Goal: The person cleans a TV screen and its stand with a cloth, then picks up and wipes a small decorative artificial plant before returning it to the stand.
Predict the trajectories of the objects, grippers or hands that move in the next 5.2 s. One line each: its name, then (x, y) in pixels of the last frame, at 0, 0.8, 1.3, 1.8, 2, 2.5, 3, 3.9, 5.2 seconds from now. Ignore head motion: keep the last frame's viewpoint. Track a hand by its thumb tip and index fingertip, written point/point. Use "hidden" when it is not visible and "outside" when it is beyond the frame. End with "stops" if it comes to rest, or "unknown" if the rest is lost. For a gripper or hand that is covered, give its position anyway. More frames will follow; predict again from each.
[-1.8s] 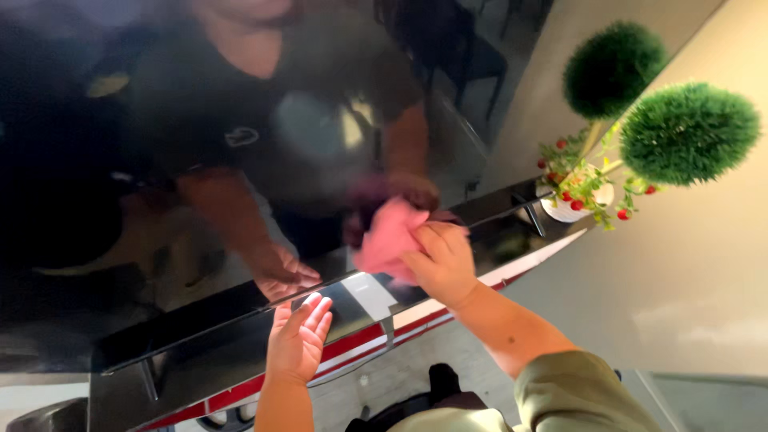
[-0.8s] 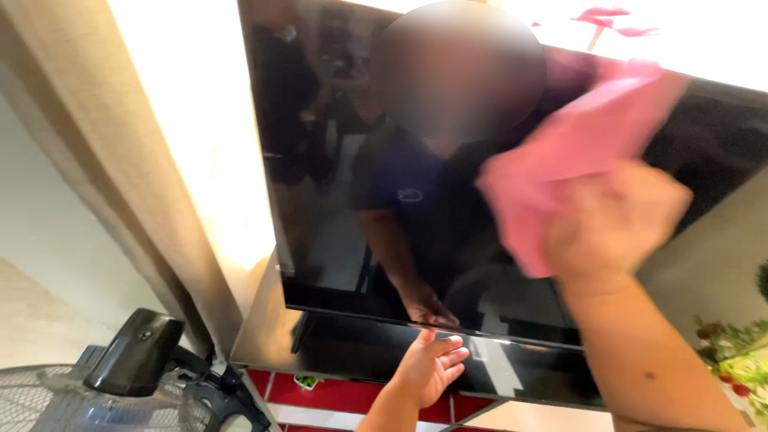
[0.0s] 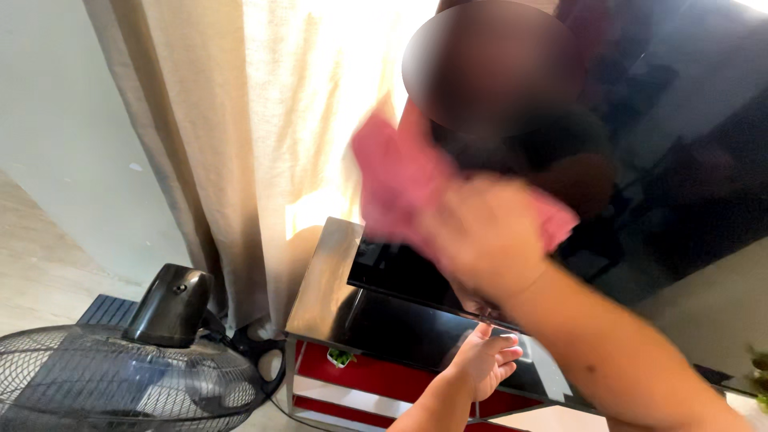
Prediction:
pink cloth: (414, 192) (471, 298) outside (708, 274) outside (754, 362) (648, 356) (626, 395) (682, 399)
left hand: (513, 338)/(505, 316) (502, 338)/(494, 322) (491, 329)/(481, 310) (458, 315)/(454, 311) (460, 317)/(451, 301) (472, 317)/(458, 296) (487, 326)/(476, 305) (606, 404)/(617, 385) (559, 366)/(546, 340)
right hand: (448, 226)/(444, 212) (513, 321)/(506, 303) (726, 249)/(749, 233) (765, 304)/outside outside (739, 342)/(753, 344) (626, 353)/(632, 350) (637, 429)/(633, 406) (687, 431)/(697, 407)

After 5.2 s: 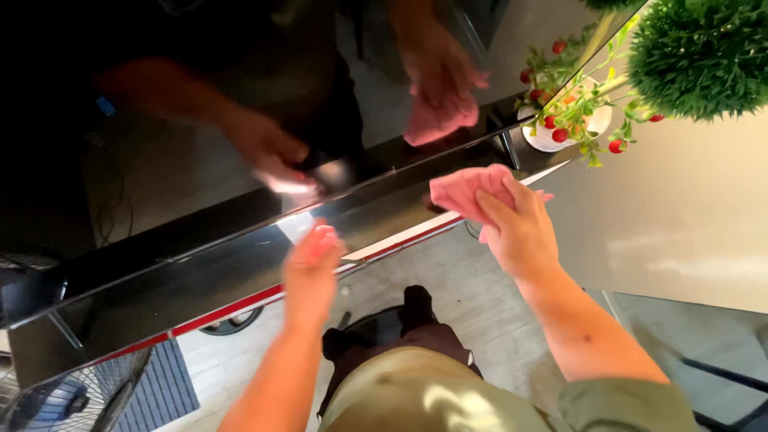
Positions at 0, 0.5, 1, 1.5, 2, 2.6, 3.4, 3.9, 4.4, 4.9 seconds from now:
pink cloth: (470, 193) (406, 189) (428, 179) (488, 164) (470, 160) (399, 194) (384, 190) (284, 231) (219, 255) (171, 279)
left hand: (341, 244)/(329, 221) (295, 217)/(297, 208) (289, 210)/(287, 197) (304, 212)/(305, 203) (305, 213)/(308, 205) (302, 212)/(307, 207) (266, 296)/(262, 279) (226, 334)/(221, 318) (208, 342)/(201, 329) (186, 356)/(177, 344)
right hand: (485, 220)/(480, 195) (441, 206)/(427, 191) (441, 217)/(436, 191) (479, 199)/(495, 171) (455, 194)/(454, 163) (417, 222)/(402, 215) (381, 224)/(368, 210) (294, 256)/(278, 252) (251, 278)/(233, 272) (219, 297)/(193, 298)

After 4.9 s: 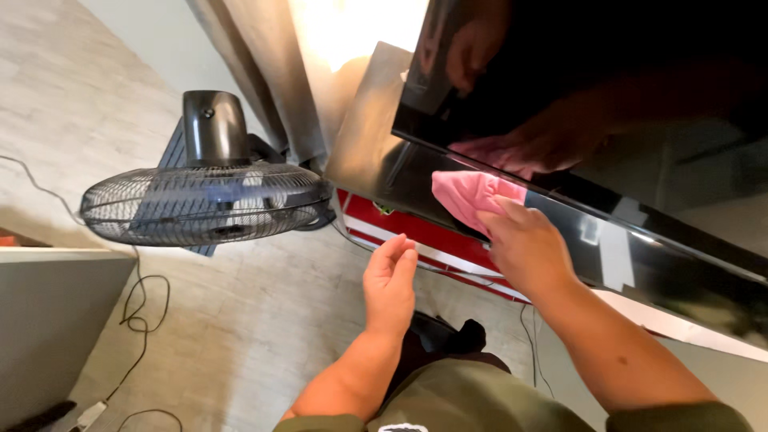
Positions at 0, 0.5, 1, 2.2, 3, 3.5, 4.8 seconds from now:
pink cloth: (473, 196) (563, 238) (473, 215) (399, 238) (383, 166) (392, 158) (383, 68)
left hand: (411, 255)/(407, 239) (449, 253)/(445, 236) (460, 249)/(452, 231) (410, 267)/(393, 246) (407, 208)/(393, 165) (384, 182)/(388, 151) (393, 97)/(396, 80)
right hand: (494, 240)/(478, 224) (558, 272)/(556, 248) (495, 255)/(483, 239) (434, 268)/(417, 250) (460, 237)/(463, 218) (456, 237)/(456, 213) (458, 235)/(456, 208)

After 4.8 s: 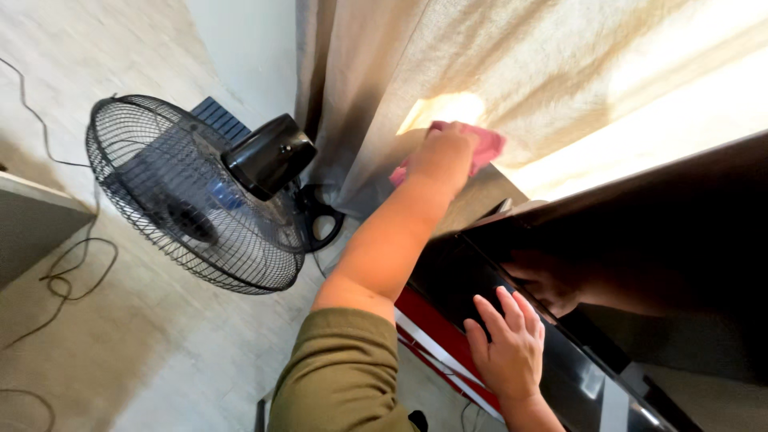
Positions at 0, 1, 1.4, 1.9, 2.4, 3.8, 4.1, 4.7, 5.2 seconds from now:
pink cloth: (470, 144) (499, 172) (464, 201) (412, 273) (402, 268) (555, 403) (566, 407) outside outside
left hand: (466, 171)/(475, 158) (488, 180)/(494, 178) (444, 210)/(453, 208) (398, 297)/(407, 286) (435, 304)/(434, 292) outside/(553, 418) (525, 420)/(547, 424) outside outside
right hand: (469, 322)/(479, 297) (472, 323)/(484, 299) (477, 324)/(490, 301) (473, 362)/(487, 333) (488, 429)/(501, 400) outside outside outside outside

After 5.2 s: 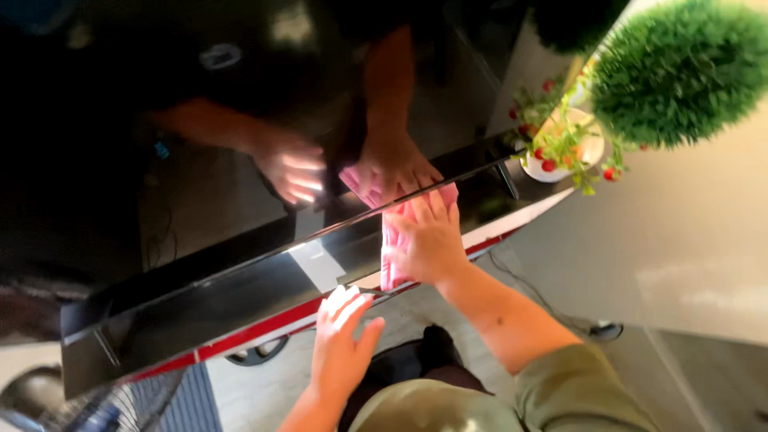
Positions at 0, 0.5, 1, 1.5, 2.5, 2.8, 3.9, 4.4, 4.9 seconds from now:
pink cloth: (402, 228) (447, 214) (450, 222) (450, 224) (441, 252) (438, 248) (500, 153) (494, 172) (494, 174)
artificial topiary ball plant with red berries in white pot: (642, 96) (642, 96) (642, 96) (642, 96) (538, 124) (564, 141) (388, 256) (377, 288) (398, 276)
left hand: (381, 325)/(370, 298) (369, 376)/(369, 344) (405, 371)/(407, 339) (457, 331)/(457, 302) (508, 202)/(507, 186) (507, 226)/(510, 213) (432, 277)/(438, 259) (420, 276)/(426, 259) (418, 293)/(426, 274)
right hand: (390, 251)/(389, 216) (456, 217)/(458, 194) (440, 252)/(453, 226) (473, 264)/(464, 249) (493, 283)/(490, 270) (494, 277)/(490, 267) (510, 174)/(499, 168) (496, 138)/(493, 129) (505, 193)/(497, 196)

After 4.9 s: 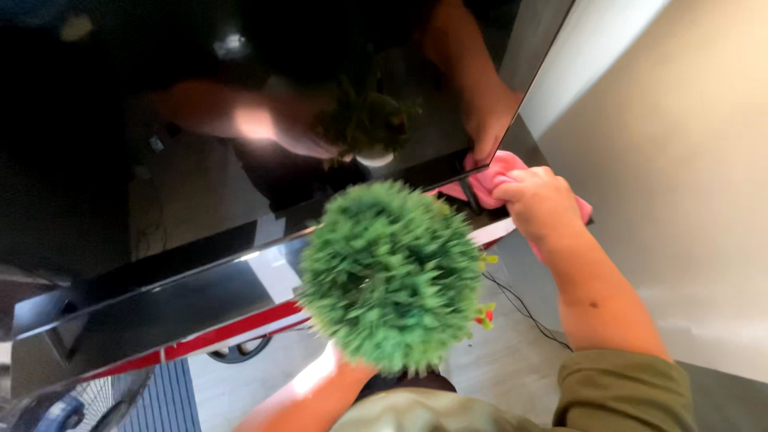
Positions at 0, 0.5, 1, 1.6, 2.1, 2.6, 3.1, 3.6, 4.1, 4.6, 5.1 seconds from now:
pink cloth: (497, 178) (532, 202) (506, 278) (534, 297) (637, 331) (576, 377) outside (586, 429) outside (600, 421) (602, 395)
artificial topiary ball plant with red berries in white pot: (394, 280) (429, 240) (412, 218) (470, 290) (524, 347) (556, 426) (567, 383) (561, 321) (587, 351) (527, 420) (516, 378)
left hand: (411, 298)/(421, 279) (406, 300)/(410, 291) (407, 292)/(408, 281) (434, 319)/(438, 309) (445, 342)/(457, 331) (469, 367)/(484, 351) (490, 378)/(519, 360) (491, 366)/(498, 353) (496, 378)/(502, 365) (476, 382)/(484, 368) (460, 365)/(463, 352)
right hand: (508, 198)/(500, 200) (533, 232)/(527, 224) (509, 283)/(505, 273) (569, 372)/(577, 393) outside/(668, 425) outside/(625, 425) (638, 394)/(630, 380) (616, 398)/(617, 384) outside/(634, 428) outside outside

